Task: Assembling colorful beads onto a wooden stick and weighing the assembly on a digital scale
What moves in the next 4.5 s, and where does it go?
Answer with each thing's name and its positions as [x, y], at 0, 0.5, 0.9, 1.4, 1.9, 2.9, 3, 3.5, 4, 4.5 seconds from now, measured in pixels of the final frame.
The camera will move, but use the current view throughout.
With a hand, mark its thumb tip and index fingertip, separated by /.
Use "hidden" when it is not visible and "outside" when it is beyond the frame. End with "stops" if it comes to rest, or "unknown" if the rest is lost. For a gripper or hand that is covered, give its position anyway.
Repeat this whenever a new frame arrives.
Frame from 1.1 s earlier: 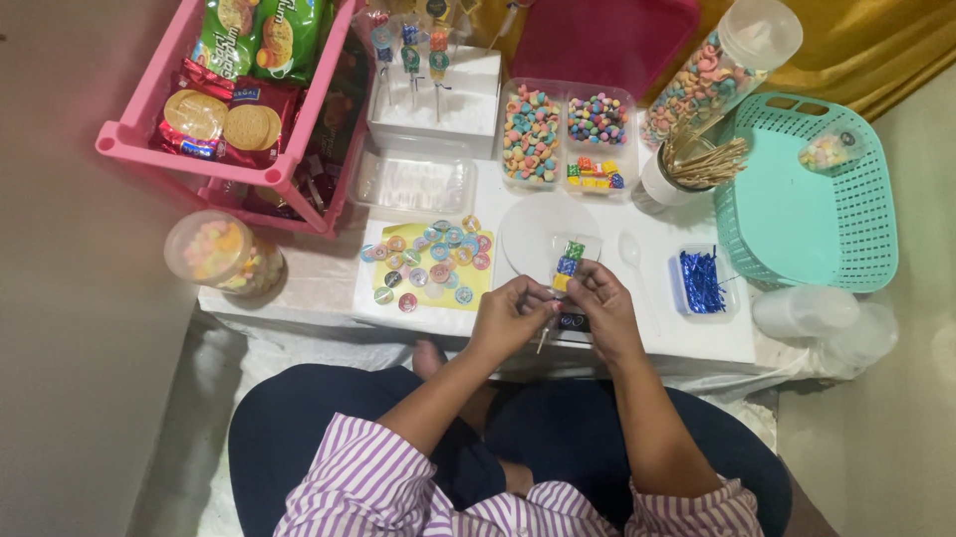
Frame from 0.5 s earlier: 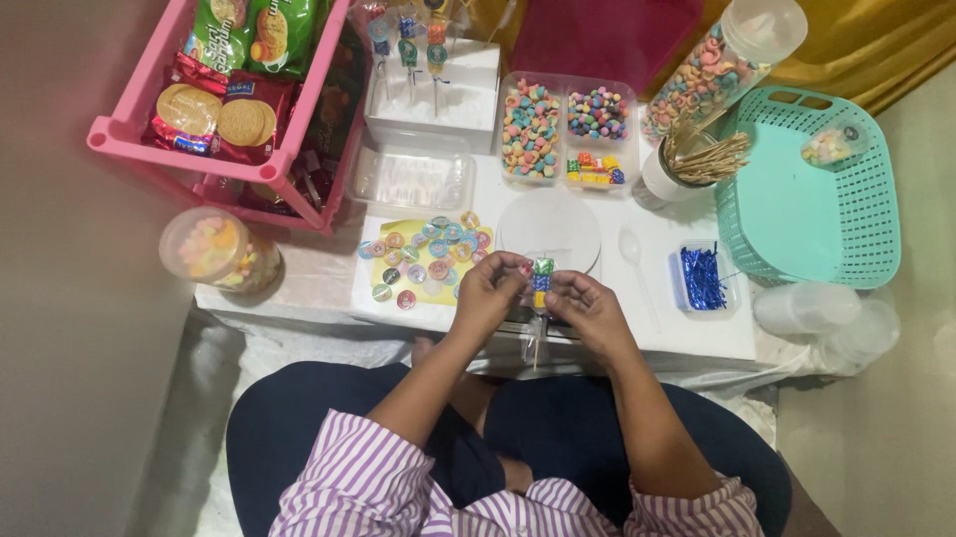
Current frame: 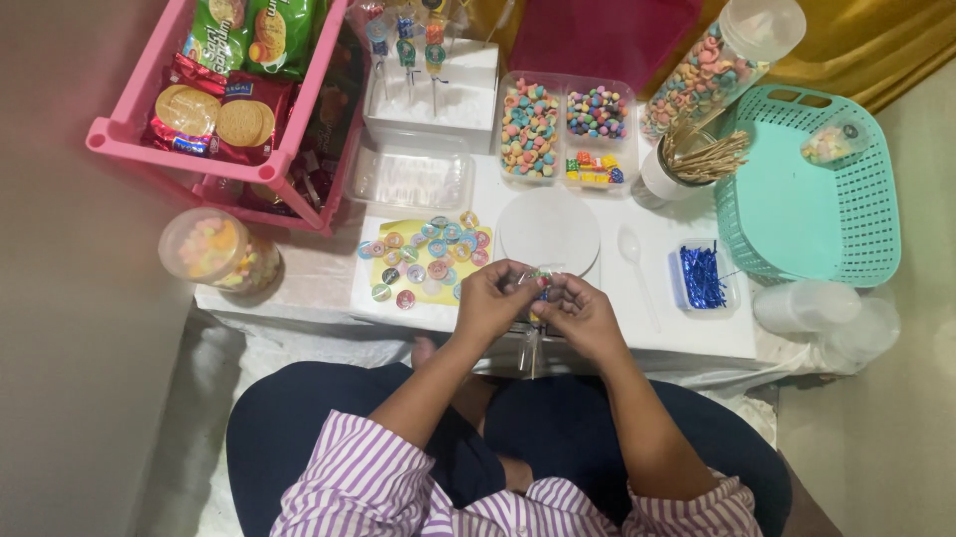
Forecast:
colorful bead stick in clear wrapper: [539, 298] [540, 293] [556, 272] [552, 262] [552, 263] [550, 264] [550, 263] [568, 266] stops
left hand: [540, 286]/[533, 276] [533, 272]/[528, 262] [532, 264]/[534, 250] [524, 272]/[519, 244] [533, 269]/[539, 245] [532, 270]/[544, 253] [531, 269]/[545, 252] [560, 266]/[560, 259] stops
right hand: [535, 309]/[542, 281] [536, 308]/[556, 260] [562, 276]/[566, 264] [589, 270]/[589, 243] [599, 285]/[605, 279] [602, 283]/[604, 267] [591, 282]/[601, 266] [591, 280]/[591, 272] [596, 280]/[595, 275] [602, 282]/[602, 275]

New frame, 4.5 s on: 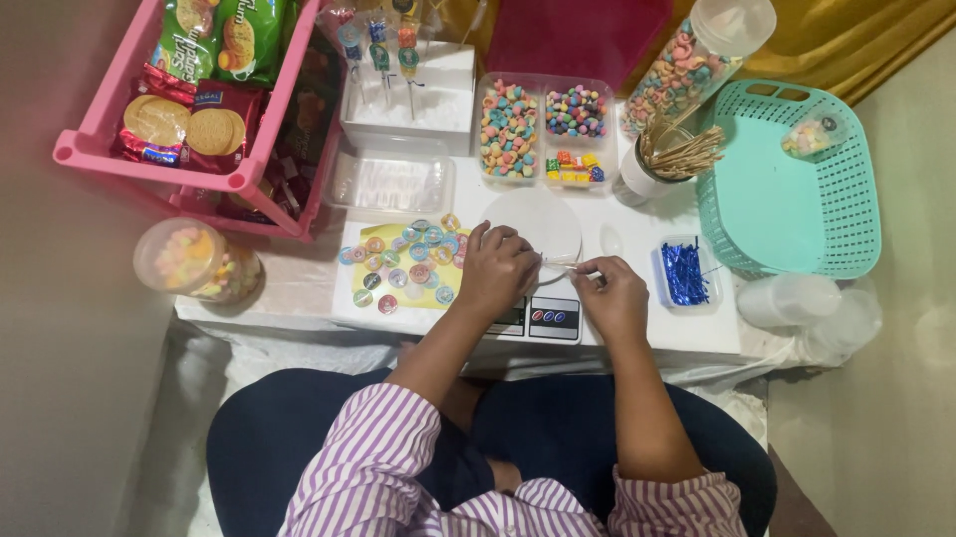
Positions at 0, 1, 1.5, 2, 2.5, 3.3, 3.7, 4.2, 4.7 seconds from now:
colorful bead stick in clear wrapper: [545, 264] [541, 261] [544, 259] [546, 252] [524, 253] stops
left hand: [535, 264]/[534, 260] [535, 268]/[536, 260] [535, 265]/[536, 261] [548, 276]/[543, 228] [488, 279]/[480, 244] [500, 297]/[477, 245] [476, 291]/[467, 253] [477, 290]/[472, 251] [488, 303]/[474, 245]
right hand: [581, 278]/[580, 271] [543, 275]/[541, 261] [563, 267]/[553, 263] [610, 268]/[590, 252] [562, 266]/[558, 246] [573, 288]/[621, 257] [541, 315]/[593, 259] [539, 318]/[600, 259] [542, 313]/[597, 250]

